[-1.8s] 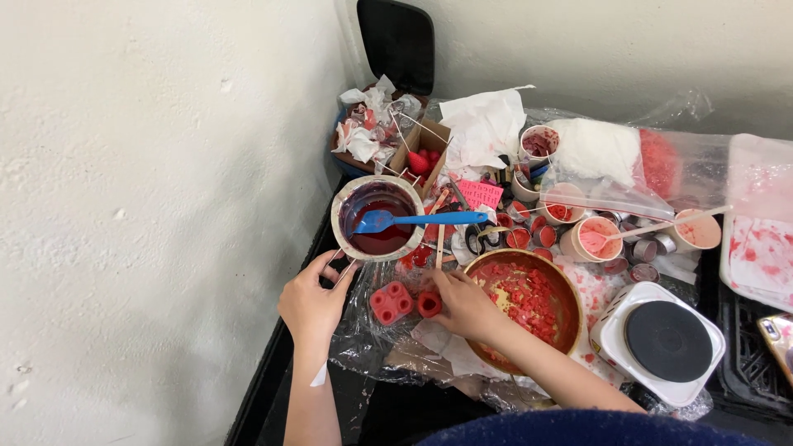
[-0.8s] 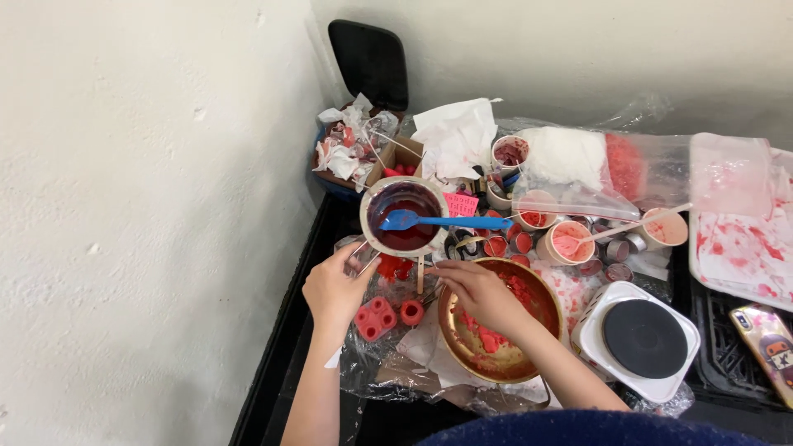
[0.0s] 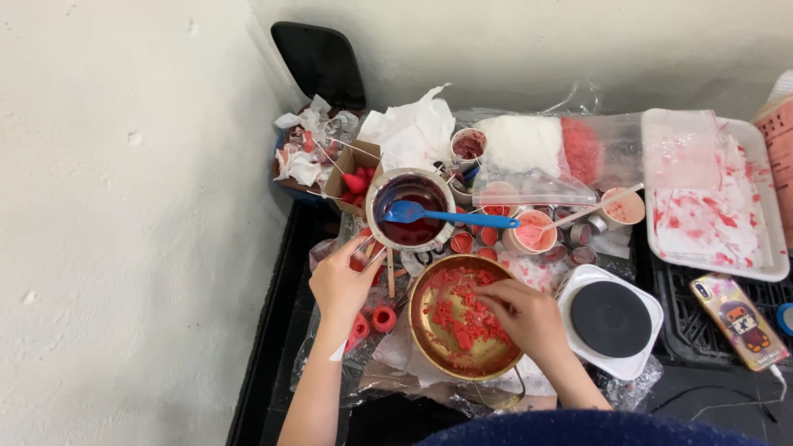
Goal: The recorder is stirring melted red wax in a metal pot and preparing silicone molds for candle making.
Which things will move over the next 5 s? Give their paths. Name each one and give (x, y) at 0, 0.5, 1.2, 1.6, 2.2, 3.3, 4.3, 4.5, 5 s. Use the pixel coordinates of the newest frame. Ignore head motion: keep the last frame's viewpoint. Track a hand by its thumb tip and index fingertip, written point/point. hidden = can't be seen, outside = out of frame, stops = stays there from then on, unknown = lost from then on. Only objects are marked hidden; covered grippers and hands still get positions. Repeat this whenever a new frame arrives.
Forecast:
metal melting pot with wire handle: (410, 208) (386, 218) (393, 221) (386, 222) (348, 228) (382, 249) (478, 300) stops
blue silicone spatula: (446, 217) (423, 223) (429, 226) (422, 227) (391, 231) (421, 263) (518, 312) (484, 294) (511, 300)
gold pan with red wax crumbs: (468, 317) (469, 318) (473, 310) (478, 324) (479, 150) (416, 120) (405, 116) stops
left hand: (383, 255)/(369, 237) (362, 267)/(348, 252) (363, 272)/(348, 253) (358, 272)/(342, 255) (320, 285)/(302, 268) (347, 292)/(333, 269) (446, 352)/(431, 325) (451, 358)/(438, 326) (355, 313)/(352, 297)
right hand: (482, 303)/(479, 292) (484, 321)/(475, 298) (503, 338)/(533, 325) (533, 335)/(553, 332) (537, 155)/(554, 140) (457, 127)/(471, 110) (517, 294)/(528, 277) (467, 279)/(473, 263) (379, 228)/(372, 225)

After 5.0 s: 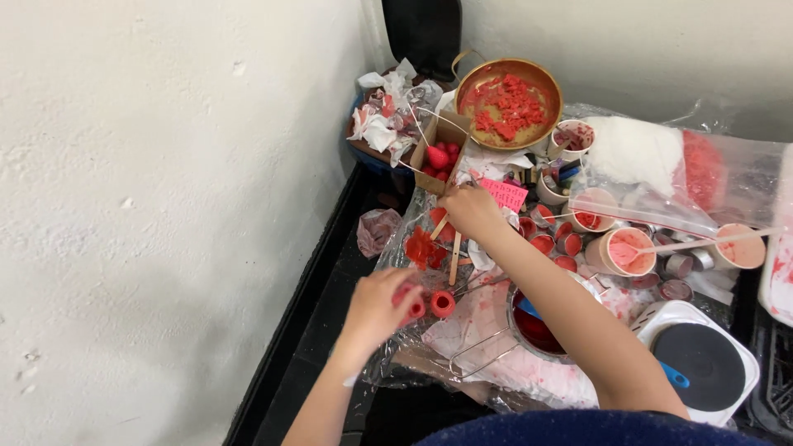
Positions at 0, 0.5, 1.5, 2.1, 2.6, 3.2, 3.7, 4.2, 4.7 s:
wooden craft stick with red-stained tip: (442, 223) (444, 220) (470, 204) (504, 191) (497, 216) (494, 235) (491, 233) (468, 250) (462, 249)
plain wooden craft stick: (455, 258) (455, 258) (454, 251) (484, 208) stops
thin metal tool: hidden hidden hidden hidden hidden hidden hidden (388, 243) (406, 238)
left hand: (422, 293)/(419, 276) (416, 250)/(415, 242) (457, 256)/(443, 252) (470, 224)/(466, 222) (455, 249)/(455, 244) (457, 243)/(458, 236) (440, 234)/(438, 225) (403, 236)/(398, 222) (404, 240)/(400, 231)
right hand: (451, 213)/(444, 208) (456, 214)/(448, 201) (487, 197)/(491, 191) (525, 194)/(534, 190) (510, 229)/(511, 222) (502, 250)/(503, 243) (504, 246)/(506, 239) (483, 261)/(480, 250) (478, 255)/(475, 248)

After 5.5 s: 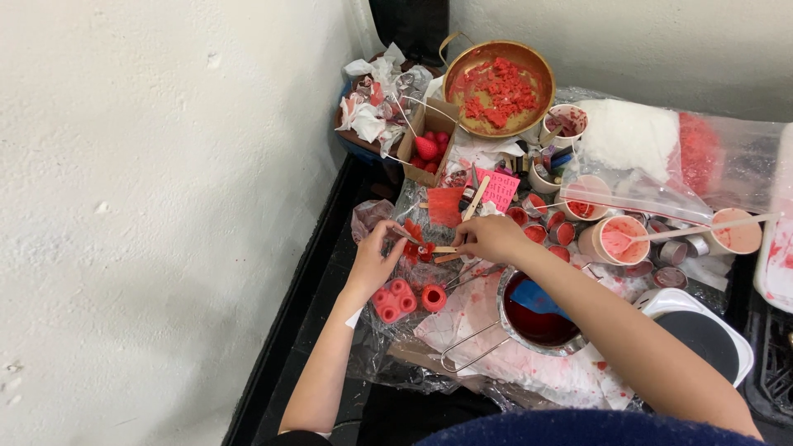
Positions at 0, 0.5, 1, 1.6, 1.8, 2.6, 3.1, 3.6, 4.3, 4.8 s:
wooden craft stick with red-stained tip: (446, 249) (449, 244) (506, 254) (570, 298) (554, 292) (545, 288) (546, 283) (545, 284) (587, 313) (582, 313)
thin metal tool: (406, 238) (407, 232) (464, 241) (520, 263) (501, 262) (476, 276) (480, 277) (477, 275) (507, 281) (509, 284)
thin red wax scrap: (425, 251) (427, 246) (486, 252) (548, 291) (532, 285) (518, 278) (522, 272) (515, 272) (524, 282) (526, 288)
left hand: (405, 241)/(401, 230) (406, 235)/(403, 223) (464, 250)/(458, 233) (519, 270)/(516, 253) (494, 266)/(491, 250) (467, 264)/(471, 257) (506, 292)/(499, 276) (502, 286)/(499, 276) (519, 286)/(513, 275) (519, 292)/(516, 282)
right hand: (462, 251)/(460, 248) (467, 248)/(463, 244) (527, 263)/(524, 257) (597, 316)/(586, 305) (581, 308)/(572, 300) (568, 303)/(560, 297) (572, 299)/(566, 294) (571, 299)/(564, 294) (617, 319)/(623, 312) (614, 327)/(625, 324)

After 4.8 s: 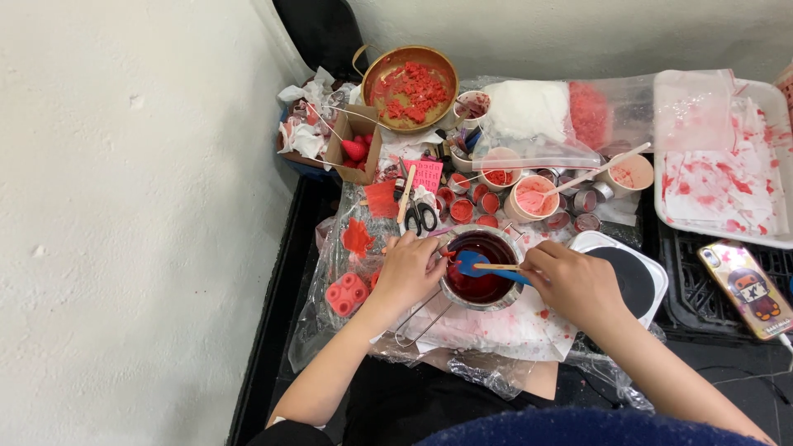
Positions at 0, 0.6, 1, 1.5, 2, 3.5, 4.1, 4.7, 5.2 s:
wooden craft stick with red-stained tip: (497, 266) (501, 260) (489, 243) (483, 249) (488, 248) (494, 248) (499, 252) (496, 253) (491, 252)
thin red wax scrap: (450, 256) (451, 259) (459, 265) (462, 263) (464, 261) (468, 260) (464, 256) (472, 262) (472, 259)
left hand: (445, 262)/(441, 253) (447, 265)/(445, 254) (454, 273)/(448, 264) (456, 268)/(451, 263) (458, 262)/(452, 259) (465, 263)/(462, 257) stops
right hand: (524, 271)/(533, 267) (519, 276)/(524, 267) (478, 263)/(485, 261) (472, 269)/(474, 263) (475, 263)/(479, 259) (478, 264)/(479, 264) (491, 265)/(491, 253) (478, 271)/(480, 263) (478, 267)/(479, 260)

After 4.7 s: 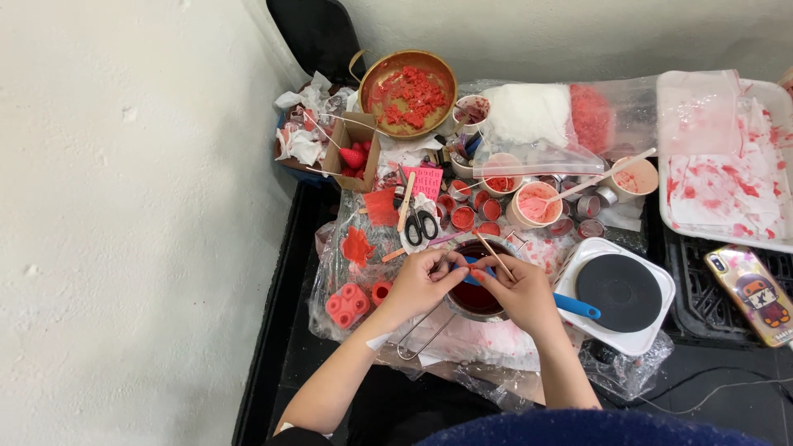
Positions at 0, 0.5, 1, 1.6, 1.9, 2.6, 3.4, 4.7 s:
wooden craft stick with red-stained tip: (496, 256) (491, 256) (493, 259) (482, 259) (499, 248) (503, 249) (514, 251) (424, 259)
thin metal tool: (440, 261) (442, 260) (426, 248) (427, 252) hidden hidden hidden (313, 243)
thin red wax scrap: (471, 266) (471, 264) (449, 256) (458, 263) (458, 264) (464, 274) hidden hidden
left hand: (463, 273)/(462, 269) (462, 269)/(457, 266) (441, 257)/(435, 250) (447, 266)/(448, 263) (452, 271)/(449, 264) (459, 276)/(458, 267) (426, 233)/(422, 230) (317, 247)/(322, 236)
right hand: (477, 276)/(479, 267) (477, 271)/(478, 264) (491, 273)/(488, 263) (493, 274)/(486, 269) (481, 274)/(498, 274) (469, 274)/(497, 270) (497, 264)/(518, 272) (446, 253)/(449, 249)

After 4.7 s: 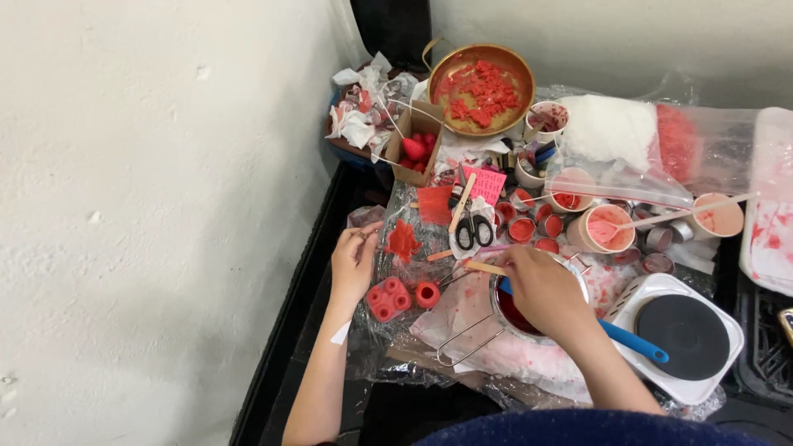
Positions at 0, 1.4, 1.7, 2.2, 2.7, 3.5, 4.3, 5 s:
wooden craft stick with red-stained tip: (486, 268) (414, 245) (413, 244) (414, 245) (414, 241) (414, 236) (421, 238) (413, 247)
thin metal tool: (369, 232) (366, 238) (365, 232) (376, 225) (372, 226) (386, 219) stops
left hand: (373, 236)/(379, 226) (371, 240)/(374, 231) (371, 236)/(374, 227) (375, 233)/(379, 224) (366, 220)/(369, 212) (380, 219)/(382, 215) (380, 220)/(382, 215) (379, 235)/(381, 230)
right hand: (512, 265)/(514, 262) (420, 241)/(417, 242) (418, 241)/(415, 241) (427, 244)/(425, 242) (433, 240)/(428, 240) (424, 234)/(424, 234) (436, 233)/(431, 232) (427, 244)/(424, 242)

